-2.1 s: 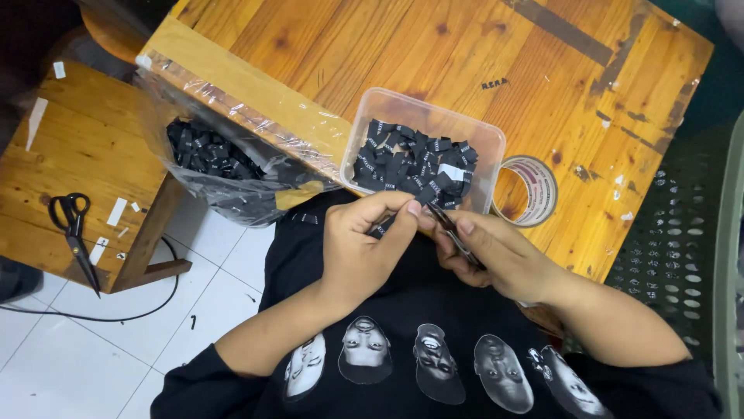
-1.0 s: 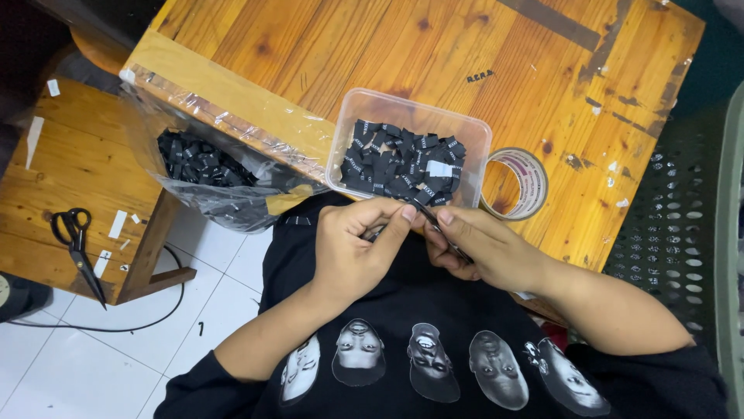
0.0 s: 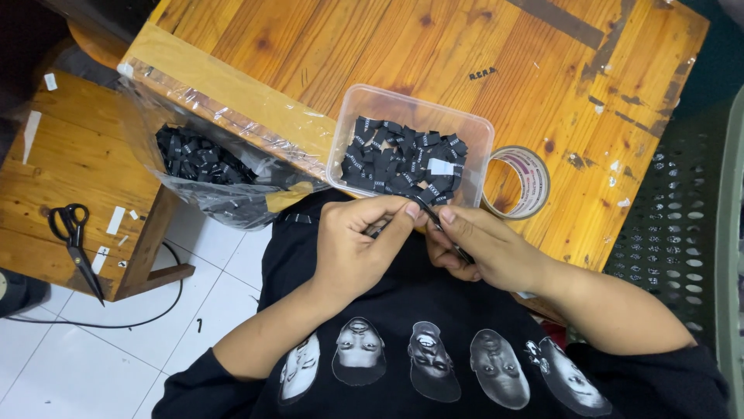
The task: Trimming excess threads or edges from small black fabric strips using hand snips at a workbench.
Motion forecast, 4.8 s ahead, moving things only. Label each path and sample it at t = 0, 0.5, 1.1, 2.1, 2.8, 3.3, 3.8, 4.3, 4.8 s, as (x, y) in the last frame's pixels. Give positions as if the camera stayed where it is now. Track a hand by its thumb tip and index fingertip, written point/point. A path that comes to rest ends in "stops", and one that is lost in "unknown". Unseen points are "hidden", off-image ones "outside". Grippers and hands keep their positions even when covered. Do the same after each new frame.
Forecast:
black thread snips: (442, 227) (441, 228) (441, 227) (499, 198) (501, 193) (499, 211) (498, 211) (455, 220) (474, 212)
black printed label strip: (395, 215) (393, 216) (393, 216) (381, 205) (411, 222) (437, 220) (419, 199) (425, 200) (427, 206)
clear plastic tub of black labels: (410, 149) (410, 149) (410, 149) (410, 149) (431, 175) stops
roll of packing tape: (515, 182) (515, 182) (515, 182) (515, 180) (530, 190) (541, 198) stops
left hand: (413, 204)/(425, 215) (413, 202)/(426, 217) (413, 204)/(427, 212) (401, 193)/(411, 197) (421, 216)/(434, 221) (434, 222)/(451, 226) (418, 208)/(424, 200) (420, 202)/(431, 198) (425, 209)/(436, 204)
right hand: (442, 209)/(440, 251) (439, 210)/(440, 253) (441, 209)/(441, 253) (510, 172)/(477, 203) (473, 197)/(474, 194) (445, 223)/(447, 217) (508, 191)/(451, 209) (464, 211)/(437, 246) (483, 202)/(448, 221)

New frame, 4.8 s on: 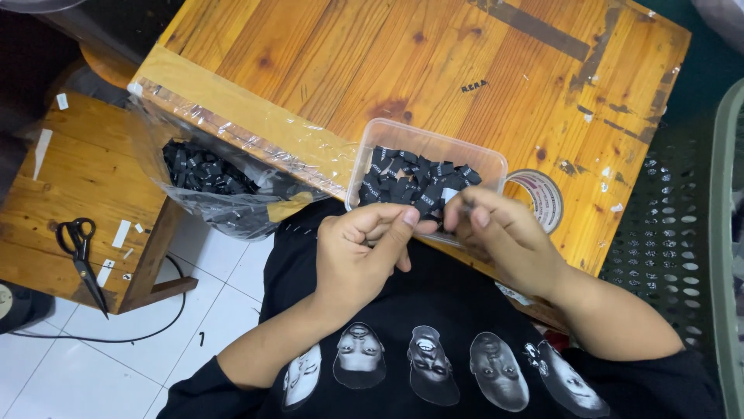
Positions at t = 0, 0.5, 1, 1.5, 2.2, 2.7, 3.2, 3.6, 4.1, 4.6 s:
black thread snips: (465, 216) (503, 195) (457, 221) (450, 226) (446, 224) (444, 224) (443, 223) (482, 214) (513, 187) (453, 231)
black printed label strip: (418, 211) (442, 222) (407, 193) (425, 203) (426, 208) (425, 209) (425, 208) (433, 225) (445, 218) (409, 190)
left hand: (417, 213)/(427, 209) (434, 230)/(442, 220) (399, 206)/(408, 199) (420, 214)/(426, 207) (424, 215)/(428, 204) (421, 215)/(430, 210) (419, 215)/(427, 210) (428, 228)/(440, 226) (431, 228)/(439, 220) (400, 204)/(408, 194)
right hand: (473, 206)/(441, 226) (458, 204)/(452, 194) (467, 205)/(434, 234) (460, 213)/(440, 255) (457, 211)/(448, 257) (454, 211)/(453, 259) (453, 210)/(450, 256) (436, 231)/(440, 222) (469, 193)/(471, 191) (462, 218)/(433, 251)

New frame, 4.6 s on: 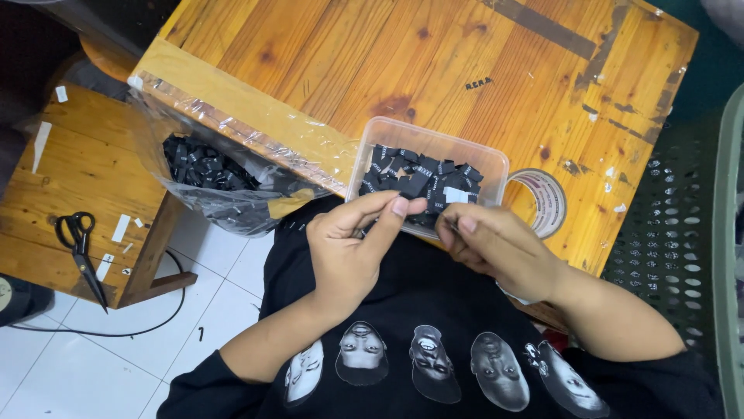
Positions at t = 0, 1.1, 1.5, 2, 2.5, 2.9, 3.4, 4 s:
black thread snips: (457, 230) (448, 223) (446, 222) (445, 223) (485, 212) (515, 191) (460, 227) (451, 225)
black printed label strip: (413, 189) (427, 207) (427, 209) (427, 211) (442, 222) (449, 219) (414, 193) (429, 206)
left hand: (403, 202)/(412, 193) (425, 215)/(430, 206) (424, 217)/(429, 208) (423, 216)/(430, 209) (429, 226)/(440, 227) (437, 229)/(445, 224) (407, 206)/(417, 200) (425, 215)/(430, 206)
right hand: (466, 217)/(436, 250) (455, 208)/(448, 256) (457, 210)/(452, 256) (456, 209)/(456, 256) (438, 230)/(444, 214) (473, 196)/(472, 191) (466, 212)/(437, 248) (461, 211)/(445, 260)

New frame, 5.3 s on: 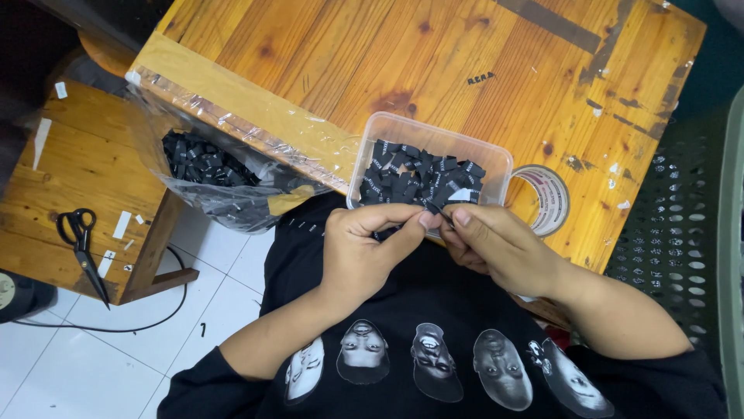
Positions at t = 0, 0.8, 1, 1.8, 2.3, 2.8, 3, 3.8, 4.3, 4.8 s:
black thread snips: (449, 220) (518, 197) (522, 185) (454, 224) (451, 221) (450, 220) (450, 220) (448, 221) (454, 215) (522, 201)
black printed label strip: (431, 206) (452, 218) (453, 213) (434, 204) (433, 204) (433, 205) (433, 205) (431, 207) (432, 203) (452, 218)
left hand: (427, 217)/(432, 208) (440, 224)/(452, 225) (438, 225)/(447, 221) (429, 217)/(432, 207) (428, 217)/(431, 206) (428, 216)/(430, 206) (427, 215)/(431, 206) (427, 218)/(431, 205) (424, 214)/(431, 206) (444, 228)/(454, 221)
right hand: (459, 208)/(457, 260) (469, 198)/(466, 199) (481, 185)/(472, 186) (462, 213)/(440, 254) (461, 209)/(449, 256) (460, 207)/(456, 259) (459, 208)/(456, 260) (458, 208)/(461, 262) (464, 202)/(456, 250) (467, 203)/(466, 192)

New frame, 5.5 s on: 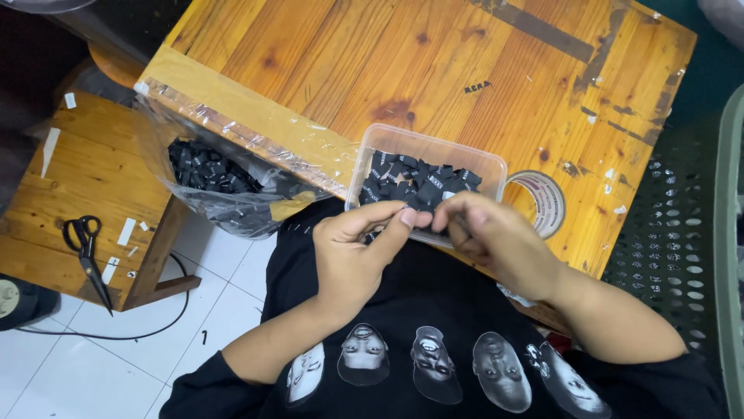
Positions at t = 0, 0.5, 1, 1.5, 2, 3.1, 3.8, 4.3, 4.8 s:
black thread snips: (463, 223) (447, 224) (445, 222) stops
left hand: (415, 212)/(420, 203) (425, 224)/(428, 214) (425, 221)/(428, 211) (426, 222)/(430, 210) (427, 225)/(430, 215) stops
right hand: (479, 207)/(433, 223) (457, 211)/(440, 256) (457, 207)/(446, 257) (454, 209)/(450, 258) (453, 210)/(452, 261) (450, 211)/(446, 266) (450, 210)/(449, 265) stops

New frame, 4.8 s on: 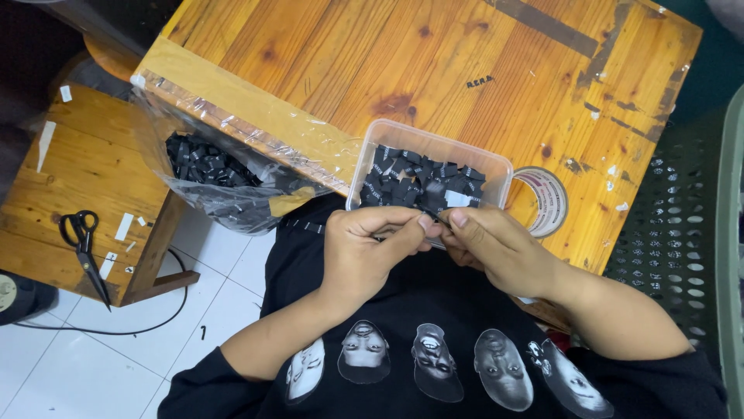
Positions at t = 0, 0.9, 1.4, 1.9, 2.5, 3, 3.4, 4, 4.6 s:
black thread snips: (443, 221) (479, 210) (496, 210) (511, 189) (456, 218) (452, 223) stops
black printed label strip: (429, 211) (433, 214) (438, 217) (450, 214) (423, 190) (433, 210) stops
left hand: (428, 221)/(434, 216) (429, 218)/(436, 211) (431, 224)/(439, 211) (436, 223)/(445, 213) (414, 209)/(416, 195) (429, 222)/(430, 209) stops
right hand: (455, 206)/(455, 263) (438, 221)/(441, 211) (451, 217)/(449, 212) (471, 194)/(463, 194) (469, 207)/(439, 238) (464, 205)/(450, 252) (461, 204)/(453, 255) stops

